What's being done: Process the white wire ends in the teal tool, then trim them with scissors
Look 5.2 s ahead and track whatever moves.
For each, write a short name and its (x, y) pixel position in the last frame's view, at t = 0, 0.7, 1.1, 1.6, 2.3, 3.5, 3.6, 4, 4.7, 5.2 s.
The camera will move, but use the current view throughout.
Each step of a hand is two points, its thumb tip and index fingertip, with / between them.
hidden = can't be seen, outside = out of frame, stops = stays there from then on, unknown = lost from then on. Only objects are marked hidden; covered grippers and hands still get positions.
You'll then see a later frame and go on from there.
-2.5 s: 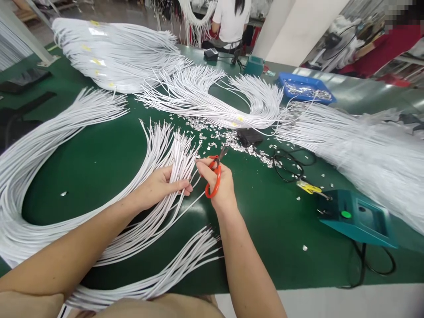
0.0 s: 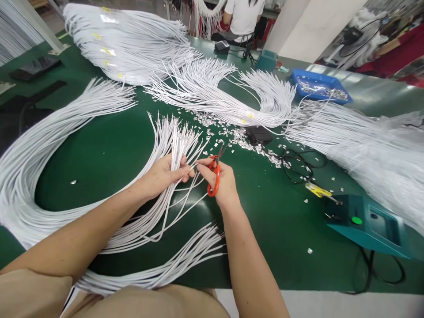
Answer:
red-handled scissors: (215, 169) (214, 167) (211, 167) (216, 167) (221, 168) (200, 175) (200, 175) (213, 171) (215, 168) (216, 168)
right hand: (199, 164)/(197, 163) (198, 163)/(193, 166) (196, 166)/(197, 168) (198, 163)/(200, 165) (201, 163)/(202, 165) (196, 172)/(203, 183) (196, 172)/(203, 183) (199, 167)/(198, 167) (198, 165)/(195, 163) (203, 160)/(200, 167)

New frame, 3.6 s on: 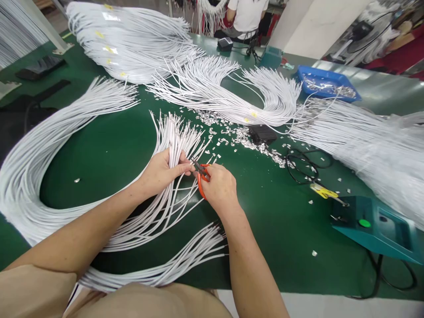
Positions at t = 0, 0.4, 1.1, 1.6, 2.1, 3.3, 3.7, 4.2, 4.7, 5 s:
red-handled scissors: (202, 175) (215, 171) (217, 168) (218, 168) (224, 168) (200, 176) (197, 177) (198, 176) (214, 168) (206, 174)
left hand: (194, 165)/(185, 162) (193, 166)/(185, 163) (195, 172)/(187, 165) (193, 169)/(185, 164) (186, 174)/(195, 159) (188, 171)/(184, 157) (189, 171)/(184, 159) (191, 168)/(185, 161) (195, 174)/(188, 165) (192, 171)/(183, 162)
right hand: (198, 172)/(205, 182) (201, 166)/(200, 167) (200, 164)/(197, 162) (205, 159)/(202, 166) (213, 159)/(210, 157) (196, 174)/(201, 181) (195, 175)/(199, 182) (194, 175)/(201, 183) (196, 166)/(195, 168) (188, 171)/(193, 177)

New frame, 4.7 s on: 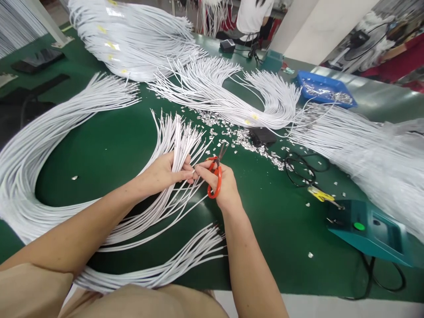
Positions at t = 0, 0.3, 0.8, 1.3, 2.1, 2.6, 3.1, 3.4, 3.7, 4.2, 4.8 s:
red-handled scissors: (216, 169) (207, 175) (219, 168) (230, 167) (214, 168) (201, 174) (200, 174) (220, 170) (219, 170) (213, 171) (221, 170)
long curved bundle of white wires: (164, 197) (162, 197) (167, 194) (174, 200) (166, 198) (163, 196) (164, 197) (166, 200) stops
left hand: (197, 174)/(190, 165) (193, 171)/(185, 163) (194, 164)/(192, 162) (203, 181)/(193, 181) (197, 172)/(185, 166) (195, 167)/(184, 162) (194, 165)/(182, 162) (196, 171)/(186, 169) (197, 172)/(186, 168) (198, 174)/(187, 169) (200, 179)/(193, 171)
right hand: (197, 166)/(197, 169) (190, 171)/(195, 177) (201, 162)/(203, 170) (214, 159)/(213, 164) (198, 162)/(198, 169) (197, 172)/(202, 180) (196, 172)/(202, 182) (203, 165)/(198, 160) (201, 166)/(200, 168) (197, 163)/(197, 168) (207, 160)/(206, 159)

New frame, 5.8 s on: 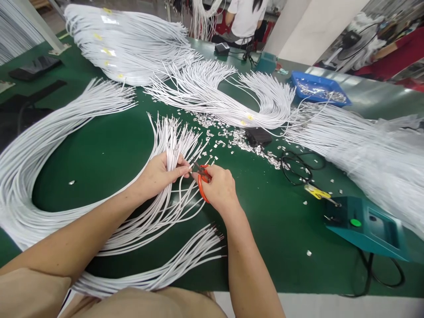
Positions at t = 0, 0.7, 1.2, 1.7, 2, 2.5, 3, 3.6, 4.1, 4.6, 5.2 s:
red-handled scissors: (201, 175) (198, 176) (213, 171) (206, 172) (214, 170) (241, 169) (212, 171) (221, 167) (214, 169) (200, 175) (197, 175)
left hand: (191, 167)/(185, 167) (189, 166)/(180, 164) (190, 167)/(181, 168) (194, 174)/(184, 170) (193, 170)/(184, 168) (192, 168)/(183, 167) (193, 169)/(192, 166) (198, 178)/(192, 174) (196, 175)/(186, 170) (190, 167)/(182, 162) (189, 167)/(181, 163)
right hand: (196, 173)/(206, 183) (195, 174)/(203, 184) (199, 165)/(197, 164) (194, 167)/(195, 171) (198, 167)/(196, 164) (234, 155)/(230, 161) (198, 166)/(197, 168) (201, 162)/(202, 166) (197, 164)/(197, 173) (192, 173)/(197, 176) (195, 173)/(200, 182)

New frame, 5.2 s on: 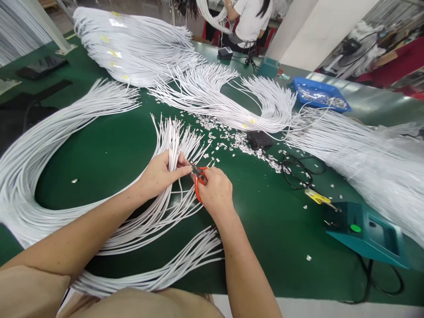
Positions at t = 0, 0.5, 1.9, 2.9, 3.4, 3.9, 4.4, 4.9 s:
red-handled scissors: (199, 177) (196, 177) (211, 171) (216, 172) (210, 177) (198, 179) (199, 178) (215, 172)
left hand: (191, 168)/(183, 165) (188, 169)/(182, 166) (194, 173)/(188, 168) (195, 169)/(194, 167) (192, 170)/(179, 165) (191, 170)/(179, 167) (190, 168)/(181, 165) (193, 172)/(186, 168)
right hand: (197, 175)/(201, 184) (196, 175)/(199, 182) (196, 166)/(197, 171) (202, 164)/(201, 165) (199, 168)/(199, 170) (193, 175)/(199, 184) (195, 176)/(201, 184) (198, 168)/(196, 167)

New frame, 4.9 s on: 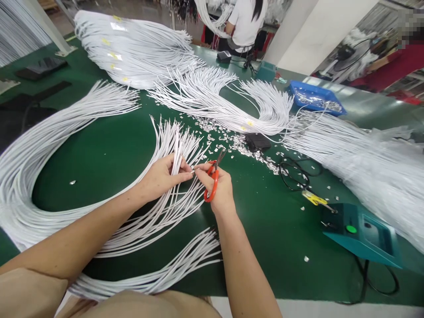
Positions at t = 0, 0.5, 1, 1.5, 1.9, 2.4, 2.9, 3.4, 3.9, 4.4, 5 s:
red-handled scissors: (213, 173) (215, 174) (208, 175) (210, 174) (209, 178) (221, 172) (215, 173) (207, 178) (195, 179) (195, 178) (210, 174)
right hand: (197, 169)/(195, 169) (198, 168)/(195, 170) (195, 166)/(196, 174) (197, 168)/(197, 170) (197, 168)/(196, 175) (209, 163)/(208, 163) (199, 165)/(199, 177) (199, 171)/(198, 171) (195, 178)/(196, 184) (195, 177)/(197, 185) (194, 171)/(193, 171)

